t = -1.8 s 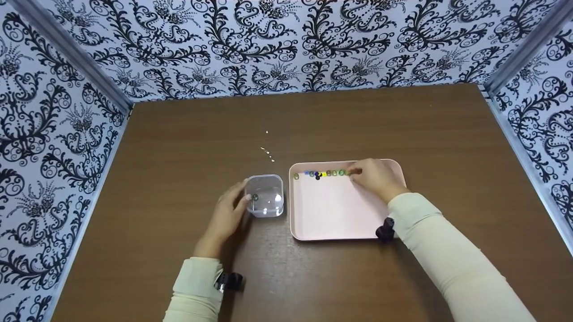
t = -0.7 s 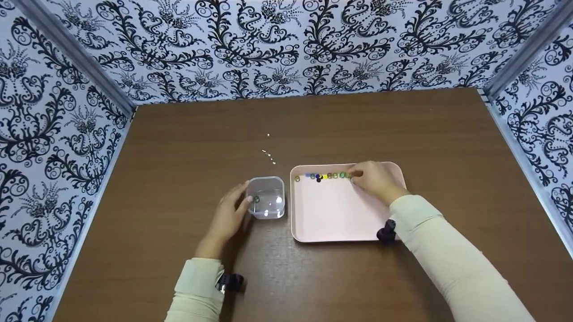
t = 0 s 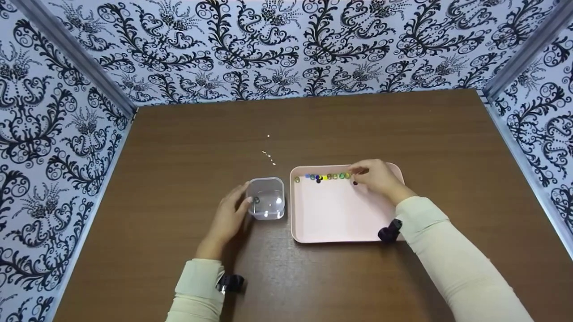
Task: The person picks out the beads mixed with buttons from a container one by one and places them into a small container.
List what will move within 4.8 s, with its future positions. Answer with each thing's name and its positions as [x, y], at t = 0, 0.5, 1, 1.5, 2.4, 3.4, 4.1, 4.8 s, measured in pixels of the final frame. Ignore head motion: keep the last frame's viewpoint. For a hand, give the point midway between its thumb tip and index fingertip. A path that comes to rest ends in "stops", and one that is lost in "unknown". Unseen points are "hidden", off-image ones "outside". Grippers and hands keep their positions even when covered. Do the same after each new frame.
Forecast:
dark green glass bead: [352, 177] [351, 176] [349, 176] [344, 174] [329, 173] [307, 178] [292, 185] [282, 186]
right hand: [353, 176] [352, 176] [348, 176] [343, 175] [328, 174] [307, 179] [291, 185] [281, 187]

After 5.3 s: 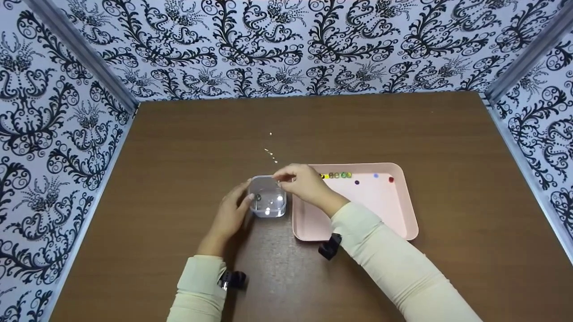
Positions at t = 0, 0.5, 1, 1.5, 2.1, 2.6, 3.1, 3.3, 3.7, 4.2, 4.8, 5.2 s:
dark green glass bead: [279, 183] [273, 186] [271, 188] [270, 189] [269, 195] hidden hidden hidden hidden hidden [258, 203] [258, 203]
right hand: [278, 184] [272, 187] [269, 189] [268, 191] [267, 192] [265, 188] [268, 186] [271, 185] [280, 183] [294, 176] [308, 172] [315, 169]

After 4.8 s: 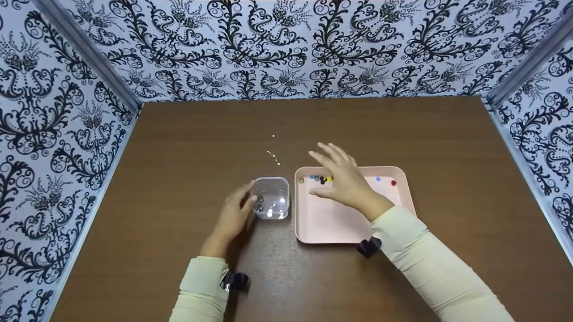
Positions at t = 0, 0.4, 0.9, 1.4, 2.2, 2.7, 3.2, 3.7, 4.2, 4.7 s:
right hand: [312, 174] [318, 172] [327, 170] [335, 169] [344, 170] [348, 170] [350, 170] [352, 170] stops

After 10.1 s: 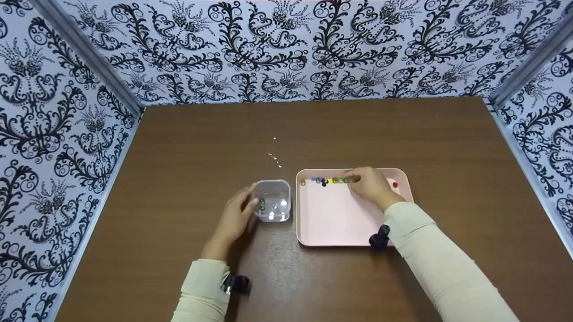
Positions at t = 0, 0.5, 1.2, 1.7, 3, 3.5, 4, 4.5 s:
yellow-green glass bead: [349, 182] [345, 185] [341, 184] [339, 184] [335, 182] [331, 181] [325, 180] [318, 180]
right hand: [351, 183] [347, 185] [342, 184] [339, 184] [335, 182] [330, 180] [326, 179] [319, 179]

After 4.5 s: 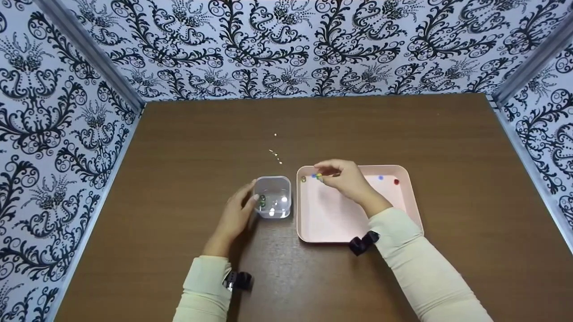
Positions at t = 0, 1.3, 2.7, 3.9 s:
yellow-green glass bead: [319, 176] [297, 180] [288, 184] [280, 185]
right hand: [319, 176] [298, 181] [286, 184] [277, 186]

